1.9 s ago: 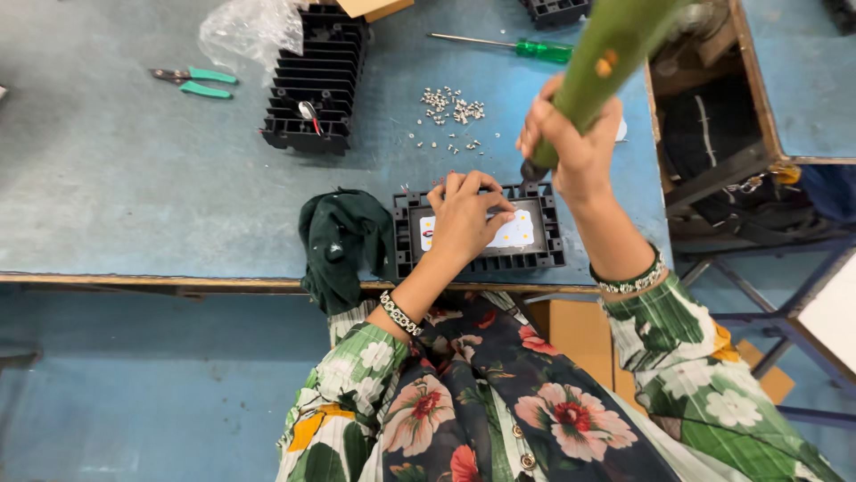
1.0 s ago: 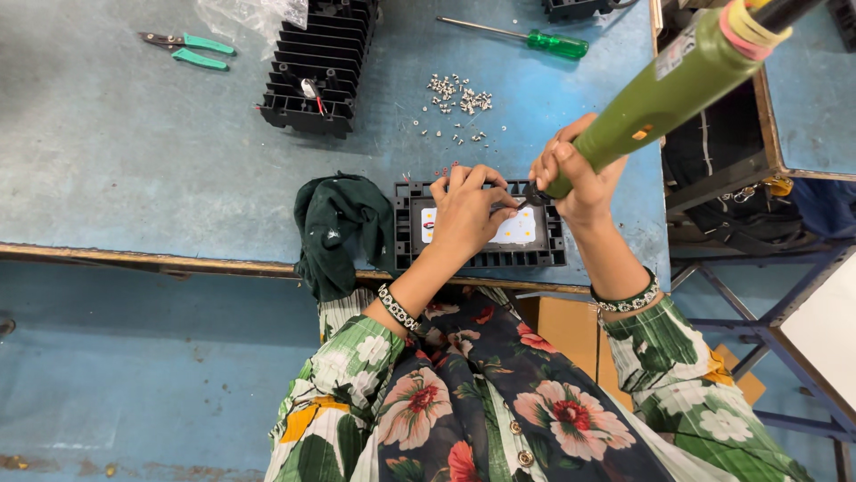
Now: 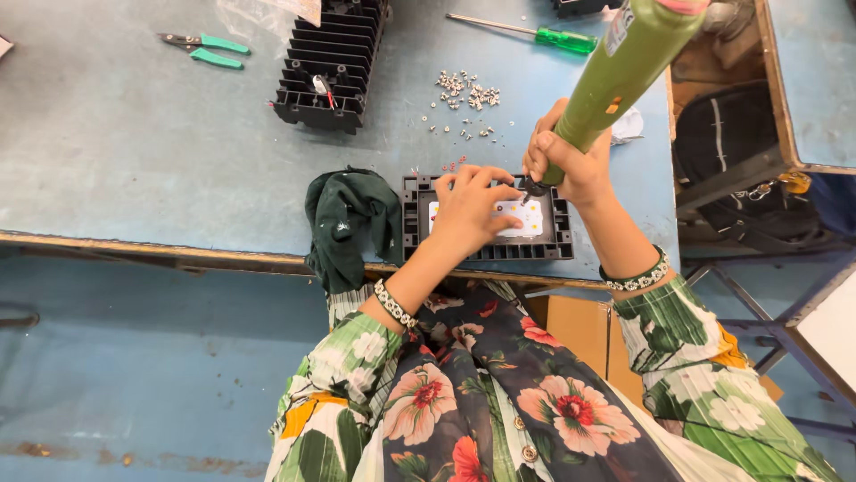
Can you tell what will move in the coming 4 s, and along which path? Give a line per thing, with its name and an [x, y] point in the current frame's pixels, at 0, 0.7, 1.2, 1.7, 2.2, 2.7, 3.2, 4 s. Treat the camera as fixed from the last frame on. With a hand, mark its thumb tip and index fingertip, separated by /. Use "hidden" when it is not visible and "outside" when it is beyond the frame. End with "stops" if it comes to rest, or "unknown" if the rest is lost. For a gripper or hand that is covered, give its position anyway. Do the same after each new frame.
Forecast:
green electric screwdriver: [613, 78] [629, 95] [618, 96] [688, 104] [715, 163] [730, 183] [726, 185] [720, 176]
left hand: [516, 227]/[517, 201] [520, 228]/[512, 197] [519, 226]/[512, 195] [507, 204]/[502, 180] [501, 210]/[495, 205] [528, 224]/[523, 223] [527, 232]/[524, 230] [430, 137]/[425, 143]
right hand: [544, 138]/[549, 139] [545, 144]/[549, 144] [538, 143]/[545, 147] [608, 136]/[610, 137] [623, 193]/[637, 194] [636, 208]/[650, 208] [634, 208]/[647, 208] [631, 204]/[640, 208]

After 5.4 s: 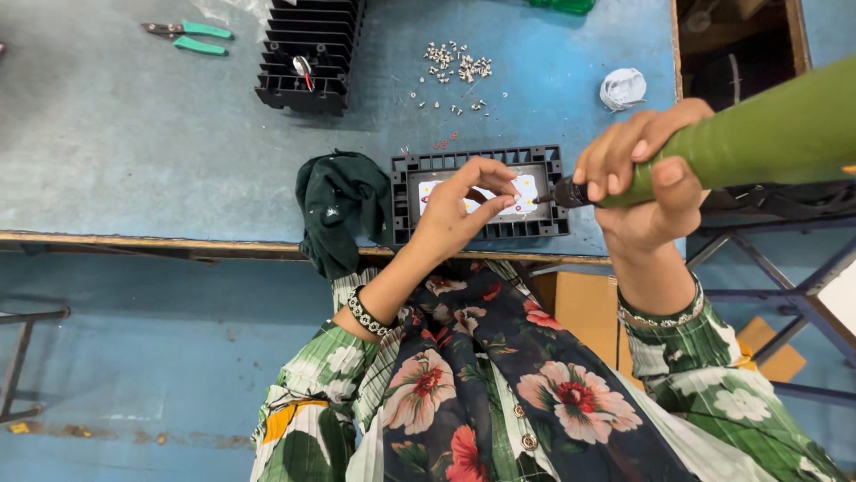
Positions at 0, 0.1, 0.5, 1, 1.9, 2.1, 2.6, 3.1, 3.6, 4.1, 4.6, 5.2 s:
green electric screwdriver: [749, 145] [721, 145] [675, 147] [654, 148] [614, 141] [607, 138] [575, 103] [573, 116] [572, 81] [554, 68] [531, 68] [479, 46]
left hand: [508, 202]/[506, 176] [511, 207]/[510, 178] [512, 208]/[509, 180] [510, 208]/[506, 175] [505, 204]/[513, 172] [503, 202]/[511, 171] [498, 203]/[504, 170] [497, 204]/[501, 170] [483, 192]/[498, 162] [478, 189]/[500, 161] [476, 184]/[499, 160] [477, 185]/[491, 156]
right hand: [665, 162]/[644, 158] [660, 159]/[638, 155] [644, 164]/[620, 156] [624, 171]/[609, 156] [546, 173]/[556, 163] [542, 169]/[550, 160] [533, 146]/[543, 144] [532, 160]/[544, 154] [537, 105]/[547, 106] [541, 94]/[547, 97] [541, 98]/[548, 104] [553, 127]/[535, 124]

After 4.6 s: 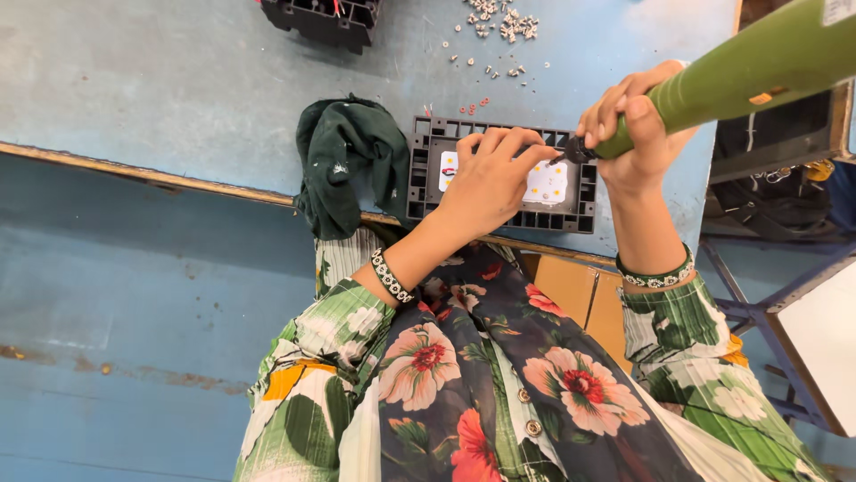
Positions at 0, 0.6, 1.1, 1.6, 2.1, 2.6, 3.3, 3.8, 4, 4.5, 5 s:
green electric screwdriver: [729, 78] [695, 34] [755, 44] outside outside outside outside stops
left hand: [517, 175]/[552, 154] [518, 176]/[543, 148] [516, 179]/[543, 151] [519, 179]/[541, 158] [523, 180]/[538, 158] [522, 142]/[530, 120] [448, 46]/[446, 33] [460, 42]/[451, 42] [448, 64]/[441, 57] [483, 107]/[483, 101] [484, 101]/[480, 94]
right hand: [636, 100]/[632, 106] [643, 137]/[617, 128] [621, 115]/[617, 116] [680, 128]/[676, 107] [699, 133]/[691, 111] [656, 134]/[683, 109] [610, 151]/[610, 149] [602, 144]/[604, 142] stops

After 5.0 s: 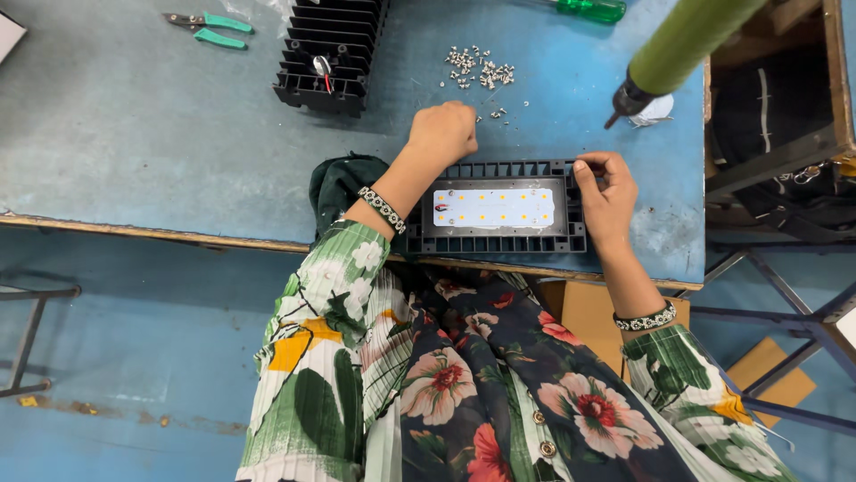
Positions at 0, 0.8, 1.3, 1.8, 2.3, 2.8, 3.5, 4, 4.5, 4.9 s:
left hand: [468, 139]/[463, 133] [480, 196]/[481, 192] [479, 193]/[482, 192] [478, 195]/[484, 194] [492, 222]/[503, 199] [488, 221]/[500, 191] [489, 221]/[502, 189] [455, 116]/[453, 100] [462, 107]/[461, 101] [491, 115]/[492, 111]

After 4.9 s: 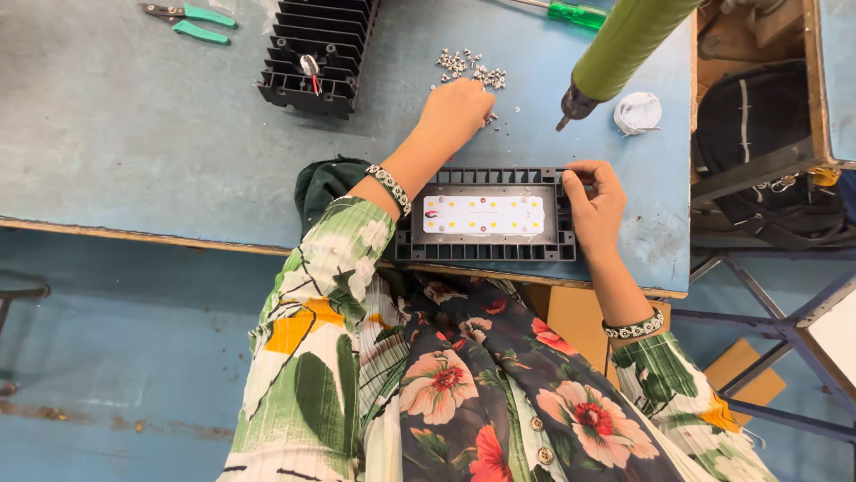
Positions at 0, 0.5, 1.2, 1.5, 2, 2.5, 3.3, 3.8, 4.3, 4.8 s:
green electric screwdriver: [629, 40] [629, 40] [629, 40] [629, 40] [629, 40] [629, 40] [664, 107] [582, 89] [575, 85] [585, 89]
small silver screw: hidden [501, 136] [477, 167] [480, 173] [485, 200] [487, 202] [482, 197] stops
left hand: [481, 121]/[481, 116] [489, 138]/[497, 136] [470, 169]/[475, 165] [471, 179]/[475, 173] [483, 203]/[480, 196] [482, 202]/[481, 199] [471, 198]/[476, 191] [469, 200]/[480, 182] stops
right hand: [568, 173]/[572, 170] [566, 171]/[572, 167] [570, 171]/[572, 168] [570, 172]/[573, 168] [571, 175]/[574, 172] [572, 175]/[574, 171] [651, 64]/[665, 58] [511, 111]/[531, 103] [513, 108]/[531, 97] [520, 112]/[536, 106]

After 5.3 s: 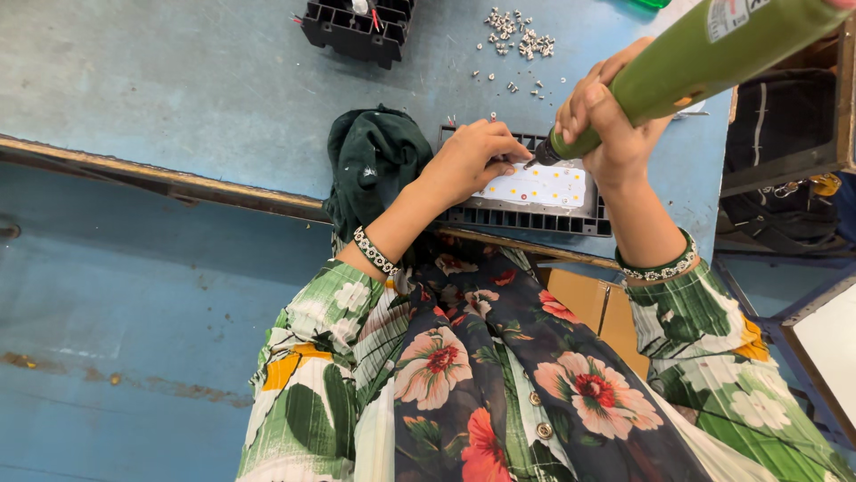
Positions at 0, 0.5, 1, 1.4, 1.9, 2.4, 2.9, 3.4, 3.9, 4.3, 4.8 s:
green electric screwdriver: [682, 67] [678, 54] [746, 34] outside outside [826, 185] [812, 175] outside [741, 84] [720, 88] [690, 72]
left hand: [511, 172]/[526, 157] [512, 178]/[523, 158] [514, 132]/[522, 118] [515, 100]/[516, 99] [512, 78]/[516, 74] [524, 184]/[527, 175] [523, 194]/[526, 191] [519, 193]/[516, 182] stops
right hand: [595, 89]/[608, 86] [567, 97]/[590, 89] [618, 76]/[636, 62] [735, 150]/[753, 150] [729, 192]/[745, 196] [689, 188]/[711, 184] [685, 179]/[703, 181] [711, 173]/[719, 164] [610, 121]/[625, 110] [600, 124]/[613, 113] [573, 115]/[592, 103]

